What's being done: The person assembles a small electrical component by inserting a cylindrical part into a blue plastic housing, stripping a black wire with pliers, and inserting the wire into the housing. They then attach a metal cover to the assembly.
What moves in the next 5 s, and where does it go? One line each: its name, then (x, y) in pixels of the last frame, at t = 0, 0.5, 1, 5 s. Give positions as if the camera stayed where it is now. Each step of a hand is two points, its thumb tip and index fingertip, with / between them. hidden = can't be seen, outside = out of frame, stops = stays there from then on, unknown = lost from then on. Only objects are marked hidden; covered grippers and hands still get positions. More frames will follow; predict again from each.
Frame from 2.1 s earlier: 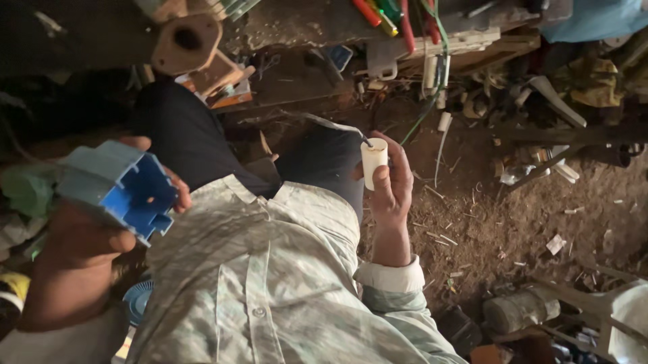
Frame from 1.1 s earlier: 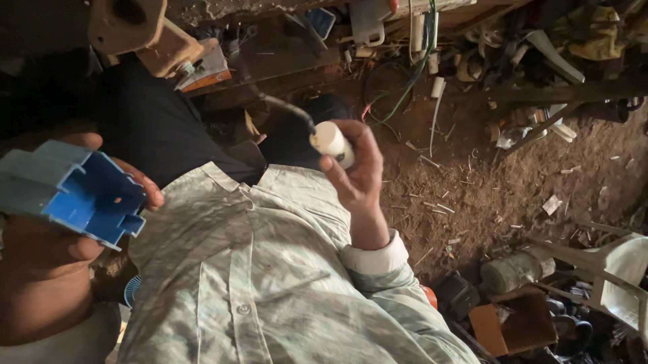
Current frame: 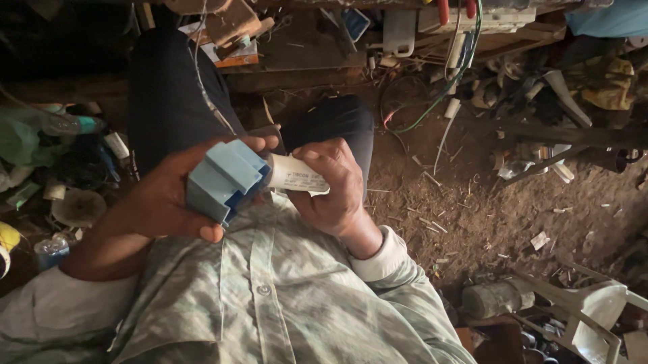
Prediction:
blue plastic housing: (227, 182) (209, 165) (208, 157) (161, 130)
white capacitor with grey wire: (296, 174) (278, 171) (283, 169) hidden
left hand: (210, 238)/(256, 145) (190, 218)/(239, 131) (195, 210)/(240, 124) (173, 156)/(158, 91)
right hand: (287, 177)/(310, 152) (276, 187)/(295, 137) (284, 190)/(292, 149) unknown

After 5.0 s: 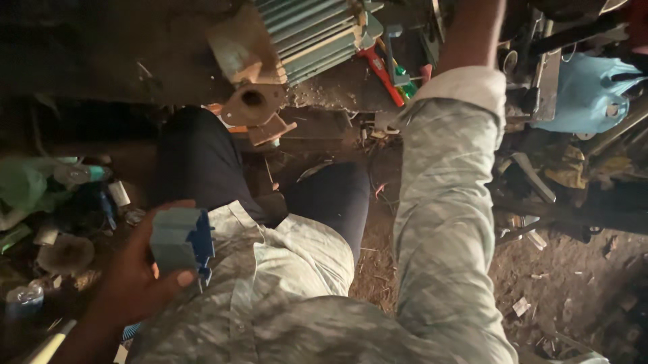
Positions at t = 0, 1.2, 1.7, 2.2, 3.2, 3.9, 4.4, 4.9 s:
blue plastic housing: (183, 246) hidden hidden (324, 105) (271, 208) hidden hidden hidden
white capacitor with black wire: hidden hidden hidden (412, 195) (342, 233) (347, 250) (351, 243) (344, 238)

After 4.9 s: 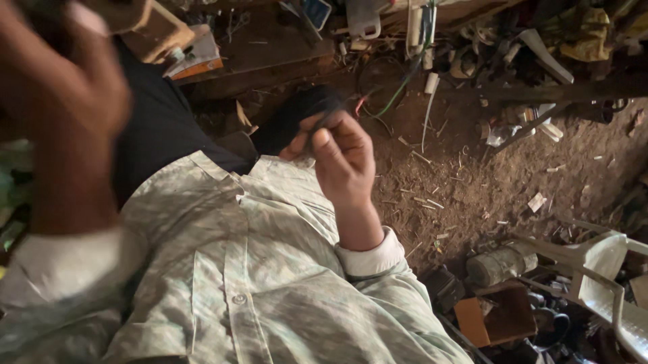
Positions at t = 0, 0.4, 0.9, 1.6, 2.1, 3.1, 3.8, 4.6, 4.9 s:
white capacitor with black wire: (306, 155) (273, 129) (283, 143) (242, 163) (229, 180) (250, 138) (236, 135) (247, 150) (243, 150)
right hand: (322, 134)/(309, 127) (274, 146)/(273, 138) (297, 128)/(301, 129) (360, 87)/(353, 83) (298, 131)/(293, 111) (274, 148)/(279, 131) (267, 138)/(260, 132) (268, 150)/(266, 145) (261, 163)/(260, 149)

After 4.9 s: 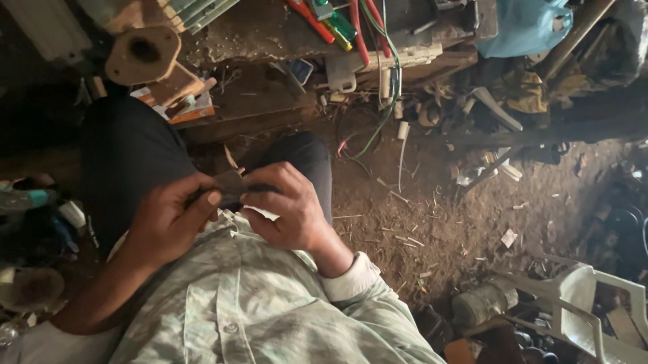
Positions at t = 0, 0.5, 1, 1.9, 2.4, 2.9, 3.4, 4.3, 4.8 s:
white capacitor with black wire: (229, 198) (233, 202) (227, 207) (232, 205) (246, 198) (237, 197) (229, 190) (201, 203) (200, 206)
red-handled pliers: (366, 14) (366, 14) (366, 14) (366, 14) (366, 14) (366, 14) (366, 14) (366, 14) (367, 31)
left hand: (218, 197)/(224, 196) (228, 209)/(232, 203) (227, 209)/(228, 200) (225, 189)/(230, 190) (238, 195)/(241, 195) (238, 201)/(243, 190) (228, 187)/(234, 189) (215, 196)/(219, 198) (207, 198)/(212, 204)
right hand: (247, 210)/(247, 198) (259, 198)/(260, 189) (248, 214)/(249, 206) (240, 214)/(245, 205) (256, 197)/(259, 190) (263, 189)/(263, 183) (247, 204)/(248, 197) (359, 80)/(353, 65) (362, 52)/(376, 19)

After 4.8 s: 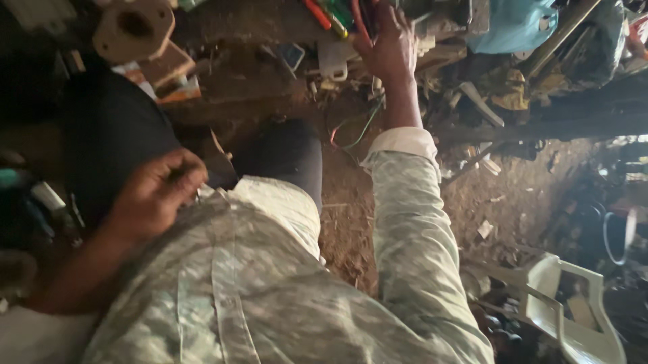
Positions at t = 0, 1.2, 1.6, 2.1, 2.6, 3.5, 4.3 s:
white capacitor with black wire: (192, 182) (183, 176) (193, 180) (214, 192) (213, 181) (185, 162) (173, 151)
red-handled pliers: (366, 14) (319, 112) (227, 175) (208, 149) (233, 138) (210, 176) (218, 164)
left hand: (199, 175)/(204, 181) (209, 173)/(209, 169) (217, 182)/(219, 170) (228, 201)/(229, 186) (220, 186)/(219, 173) (197, 170)/(195, 159) (189, 161)/(187, 158)
right hand: (359, 36)/(374, 3) (344, 157)/(324, 129) (268, 213)/(245, 185) (229, 192)/(230, 175) (238, 184)/(232, 166) (257, 218)/(225, 180) (272, 190)/(250, 172)

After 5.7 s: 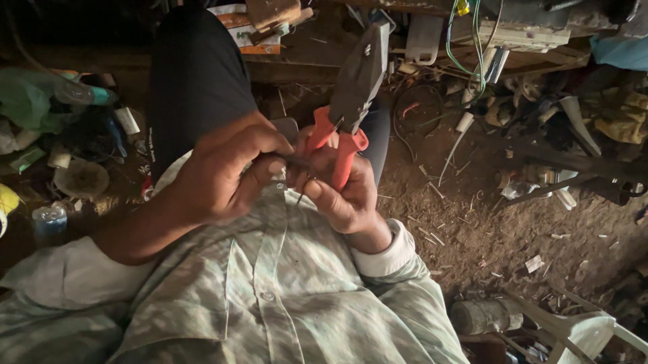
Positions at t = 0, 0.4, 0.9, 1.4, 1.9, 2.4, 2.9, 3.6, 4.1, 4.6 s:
white capacitor with black wire: (286, 160) (284, 158) (292, 159) (302, 176) (309, 167) (299, 142) (294, 139) (296, 140) (304, 156) (308, 149)
red-handled pliers: (346, 113) (376, 127) (376, 173) (389, 133) (371, 109) (380, 100) (375, 95) (383, 102) (389, 102) (381, 101)
left hand: (283, 161)/(284, 149) (283, 153)/(284, 150) (290, 158)/(288, 154) (300, 180)/(300, 170) (304, 185)/(311, 178) (301, 177)/(315, 167) (303, 162)/(303, 159) (305, 164)/(303, 130) (302, 160)/(307, 151) (304, 151)/(310, 143)
right hand: (312, 190)/(298, 168) (306, 200)/(314, 178) (305, 177)/(315, 166) (318, 178)/(319, 167) (320, 169)/(322, 171) (320, 148)/(317, 150) (316, 129)/(320, 136) (335, 143)/(326, 149) (318, 164)/(322, 139) (314, 151)/(322, 144)

